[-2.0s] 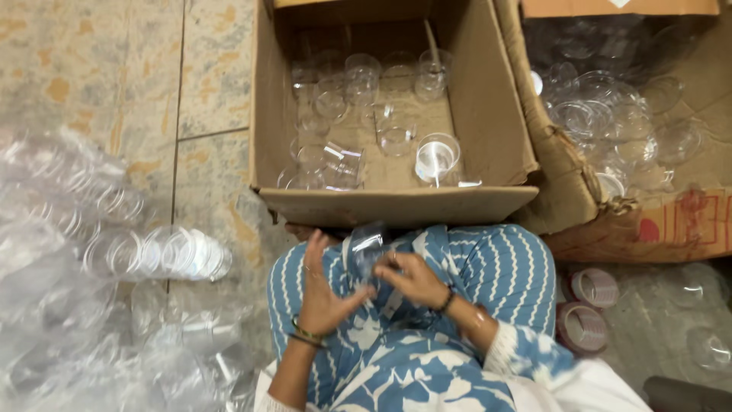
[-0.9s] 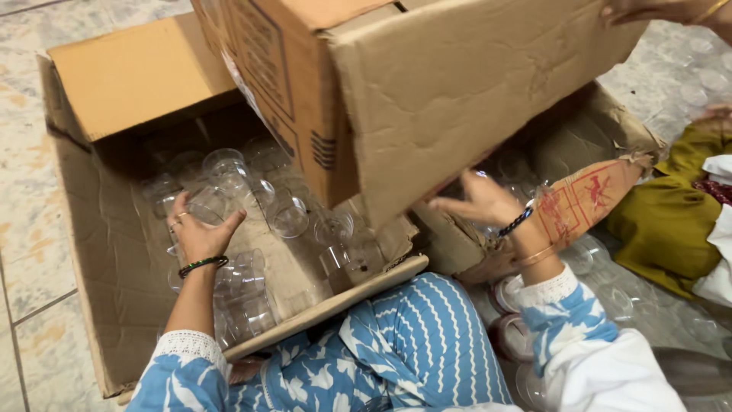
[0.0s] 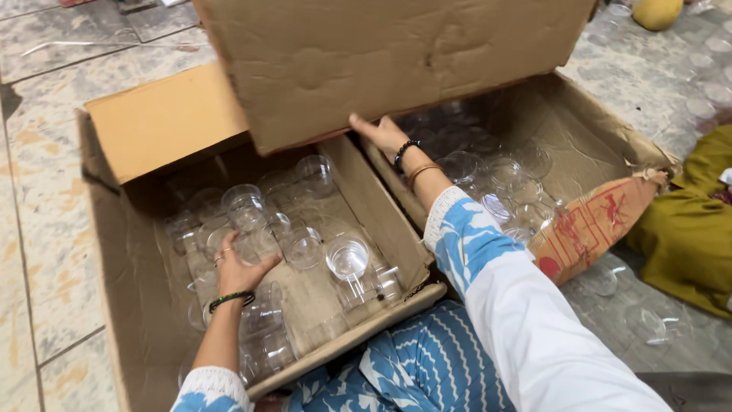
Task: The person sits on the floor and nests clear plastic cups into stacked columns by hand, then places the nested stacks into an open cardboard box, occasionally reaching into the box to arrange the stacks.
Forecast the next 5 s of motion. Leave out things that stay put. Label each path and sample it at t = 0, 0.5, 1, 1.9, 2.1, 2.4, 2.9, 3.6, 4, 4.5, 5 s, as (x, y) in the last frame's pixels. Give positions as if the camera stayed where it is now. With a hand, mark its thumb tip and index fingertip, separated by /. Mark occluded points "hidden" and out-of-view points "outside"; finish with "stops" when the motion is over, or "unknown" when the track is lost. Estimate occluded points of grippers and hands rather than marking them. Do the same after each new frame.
clear plastic cup: (254, 248) (245, 273) (232, 291) (247, 275) (251, 266) (261, 262) (263, 253) (267, 255) (262, 261) (252, 242) (256, 244)
bunch of clear plastic lids: hidden hidden hidden hidden hidden hidden hidden hidden hidden (486, 162) (376, 400)
left hand: (279, 259)/(232, 233) (269, 284)/(223, 255) (259, 304)/(216, 275) (273, 289)/(227, 259) (276, 281)/(230, 250) (286, 275)/(245, 242) (291, 267)/(247, 234) (292, 272)/(250, 237) (284, 277)/(244, 244) (276, 255)/(234, 229) (277, 256)/(236, 232)
right hand: (353, 118)/(359, 108) (445, 210)/(468, 199) (436, 240)/(452, 227) (405, 225)/(407, 233) (409, 221)/(413, 234) (412, 217)/(411, 228) (415, 207)/(412, 221) (399, 189)/(398, 181) (397, 198)/(393, 189) (486, 172)/(489, 132) outside/(352, 369)

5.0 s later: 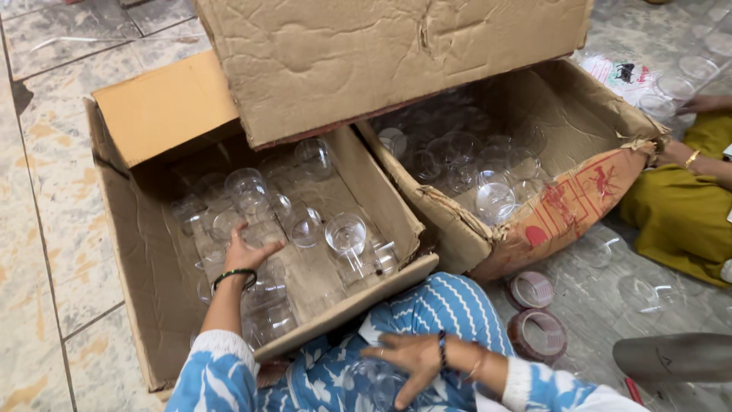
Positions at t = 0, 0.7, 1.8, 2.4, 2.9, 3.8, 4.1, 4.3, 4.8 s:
clear plastic cup: (262, 235) (258, 275) (261, 278) (263, 254) (264, 225) (270, 351) (283, 361) (301, 382) (319, 387)
bunch of clear plastic lids: (377, 380) hidden hidden hidden (361, 370) stops
bunch of clear plastic cups and lids: hidden hidden hidden hidden (507, 191) (387, 349) (383, 360) (365, 396) (365, 396)
left hand: (282, 246)/(242, 224) (277, 297)/(239, 259) (282, 301)/(242, 257) (285, 273)/(248, 236) (288, 238)/(249, 210) (230, 364)/(261, 323) (236, 363)/(271, 323) (249, 368)/(283, 329) (282, 369)/(304, 330)
right hand: outside/(356, 353) (414, 191)/(416, 180) (410, 210)/(406, 190) (406, 207)/(391, 182) (511, 212)/(504, 147) (397, 312)/(388, 303) (392, 310)/(389, 303) (393, 295)/(393, 284) (347, 372)/(328, 311)

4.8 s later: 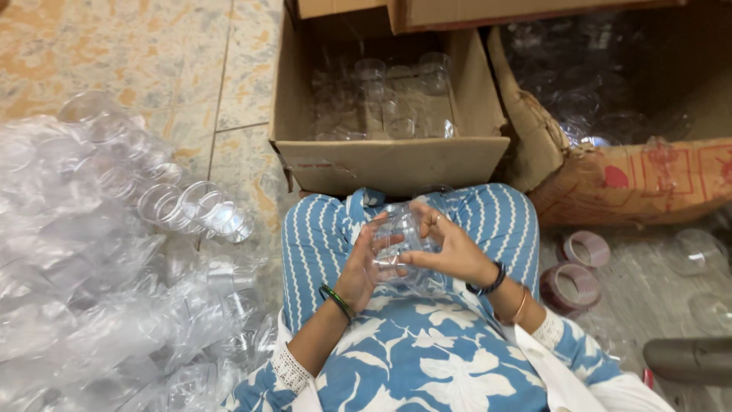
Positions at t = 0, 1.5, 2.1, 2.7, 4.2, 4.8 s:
clear plastic cup: (387, 243) (336, 252) (153, 213) (142, 200) stops
clear plastic cup: hidden hidden hidden hidden (403, 171) (321, 238)
clear plastic lid: (409, 238) (394, 258) hidden hidden hidden hidden
left hand: (359, 228)/(383, 217) (380, 260)/(363, 230) (195, 199)/(143, 211) (289, 184)/(263, 173) (372, 198)/(339, 140) (282, 236)/(308, 217)
right hand: (406, 258)/(410, 209) (404, 295)/(394, 229) (394, 258)/(389, 211) (439, 178)/(443, 157) (411, 212)/(415, 165) (425, 240)/(428, 222)

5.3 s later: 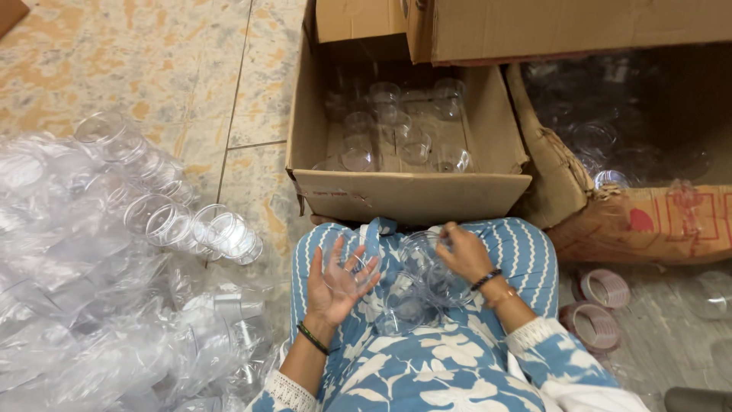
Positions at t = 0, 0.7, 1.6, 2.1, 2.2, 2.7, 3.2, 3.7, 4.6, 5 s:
clear plastic cup: (347, 261) (402, 262) (403, 258) (411, 271) (412, 272) (421, 275) (429, 281) (422, 281) (424, 272) (339, 248)
clear plastic lid: (432, 246) (437, 282) (442, 261) (435, 272) (433, 273) (444, 277) (455, 283) (445, 283) (436, 271) (350, 248)
left hand: (318, 249)/(344, 237) (378, 242)/(394, 224) (368, 237)/(387, 222) (385, 248)/(396, 230) (386, 251)/(394, 231) (392, 250)/(400, 229) (388, 253)/(399, 234) (395, 258)/(398, 234) (419, 299)/(410, 241) (361, 277)/(331, 222)
right hand: (440, 244)/(444, 237) (441, 281)/(445, 271) (425, 287)/(438, 228) (418, 309)/(429, 231) (416, 313)/(428, 234) (419, 315)/(436, 233) (417, 317)/(430, 237) (422, 319)/(428, 237) (413, 303)/(415, 240) (341, 262)/(344, 222)

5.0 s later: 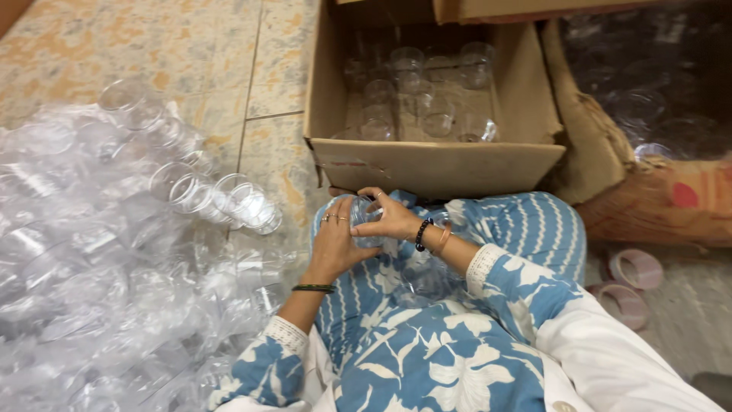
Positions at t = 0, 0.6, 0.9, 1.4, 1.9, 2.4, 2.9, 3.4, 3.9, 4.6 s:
clear plastic cup: (357, 220) (355, 228) (345, 231) (234, 195) (225, 189) stops
clear plastic cup: hidden hidden hidden hidden (427, 300) (415, 296) (408, 277) (428, 286) (441, 286) (444, 295)
clear plastic lid: (368, 220) (361, 227) (344, 229) (232, 191) (223, 187) stops
left hand: (379, 251)/(349, 195) (384, 257)/(355, 208) (387, 260)/(341, 207) (271, 193)/(218, 197) (353, 233)/(317, 213) (426, 310)/(409, 293) (411, 282)/(395, 260) (428, 316)/(420, 255) (445, 324)/(427, 242) (446, 330)/(436, 261)
right hand: (359, 236)/(362, 195) (362, 241)/(367, 207) (387, 228)/(377, 219) (411, 232)/(408, 207) (449, 256)/(460, 221) (495, 238)/(500, 228) (496, 274)/(525, 232) (437, 315)/(427, 256) (446, 308)/(440, 254) (451, 332)/(447, 264)

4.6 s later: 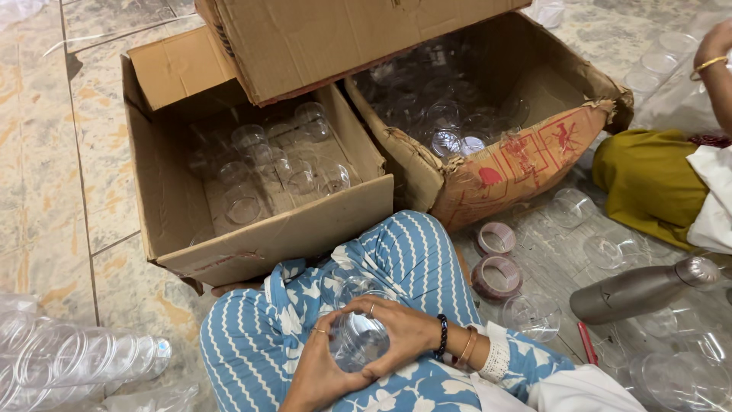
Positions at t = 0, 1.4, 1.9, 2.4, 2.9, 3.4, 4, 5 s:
clear plastic cup: (357, 340) (330, 300) (339, 307) (335, 321) (321, 296) (276, 306) (282, 312) (276, 318)
left hand: (371, 373)/(340, 310) (346, 320)/(316, 278) (351, 327)/(326, 283) (348, 342)/(317, 286) (348, 332)/(300, 272) (299, 333)/(252, 282) (299, 329)/(259, 291) (288, 347)/(246, 303)
right hand: (372, 374)/(346, 309) (353, 322)/(341, 289) (358, 328)/(340, 298) (368, 350)/(334, 300) (351, 319)/(332, 256) (291, 309)/(277, 272) (278, 309)/(276, 289) (295, 340)/(265, 284)

